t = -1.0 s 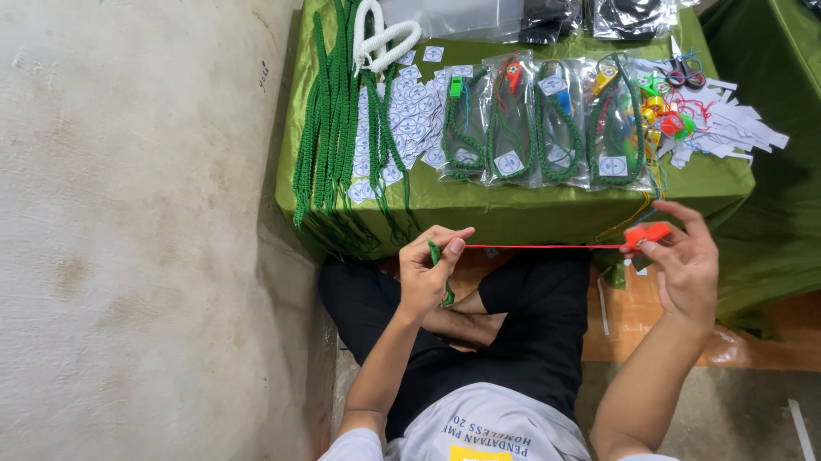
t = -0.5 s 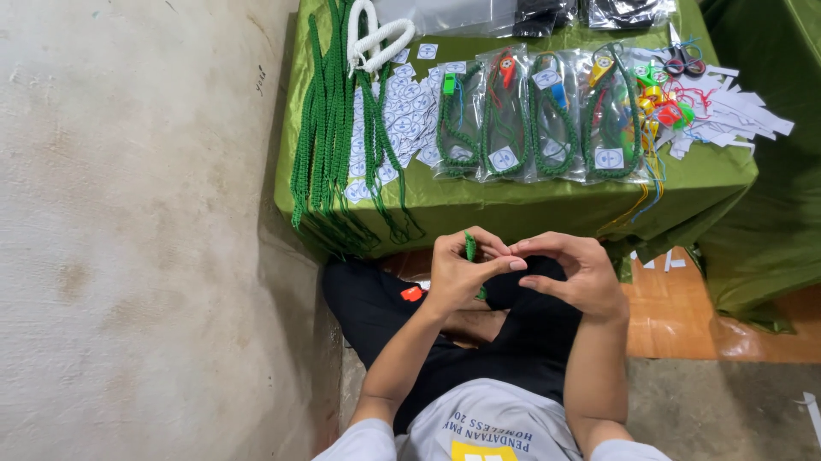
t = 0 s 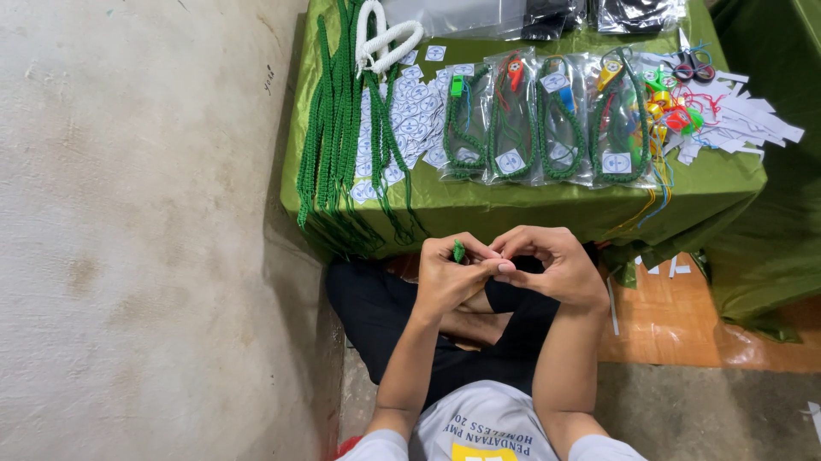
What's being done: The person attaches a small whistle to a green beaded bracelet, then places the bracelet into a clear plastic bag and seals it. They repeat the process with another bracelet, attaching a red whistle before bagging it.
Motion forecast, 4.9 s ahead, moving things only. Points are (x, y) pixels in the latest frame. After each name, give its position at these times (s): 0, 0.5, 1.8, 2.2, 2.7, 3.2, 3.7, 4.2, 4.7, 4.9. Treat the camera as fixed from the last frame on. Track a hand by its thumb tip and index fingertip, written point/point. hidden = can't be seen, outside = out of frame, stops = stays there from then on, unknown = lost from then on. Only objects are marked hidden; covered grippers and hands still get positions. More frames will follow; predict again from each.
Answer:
red whistle with red string: (464, 302) (508, 310) hidden (481, 292) (478, 288) (475, 285) (481, 297) (487, 309) (483, 281) (481, 269)
green braided cord bracelet: (459, 254) (453, 257) (466, 258) (465, 254) (463, 255) (474, 245) (462, 258) (463, 264) (457, 263) (456, 264)
left hand: (510, 267)/(498, 256) (500, 264)/(495, 253) (488, 243)/(483, 243) (483, 237)/(486, 229) (482, 239)/(486, 234) (479, 240)/(484, 238) (482, 246)/(487, 245) (486, 258)/(489, 255) stops
right hand: (500, 274)/(503, 262) (505, 261)/(504, 254) (497, 242)/(493, 235) (491, 232)/(492, 229) (489, 231)/(481, 227) (484, 234)/(483, 230) (493, 248)/(491, 244) (498, 256)/(499, 260) (491, 252)/(487, 251) (494, 253)/(490, 252)

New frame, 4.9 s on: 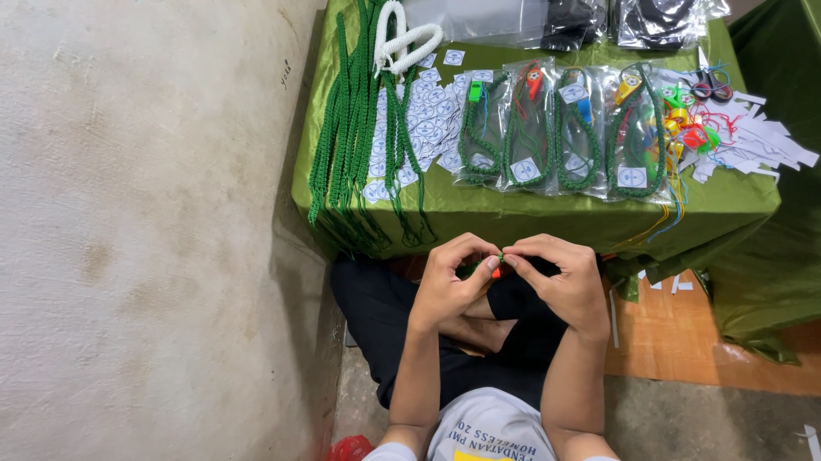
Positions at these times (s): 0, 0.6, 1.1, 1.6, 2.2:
red whistle with red string: (496, 273) (481, 284) (494, 264) (501, 248) (489, 254)
green braided cord bracelet: (471, 266) (474, 259) hidden hidden (469, 292)
left hand: (496, 259)/(503, 257) (494, 249)/(499, 247) (488, 247)/(504, 247) (492, 255)/(498, 267) (466, 243)/(483, 260)
right hand: (510, 257)/(507, 256) (506, 239)/(507, 245) (589, 215)/(587, 216) (664, 209)/(667, 206) (494, 289)/(475, 253)

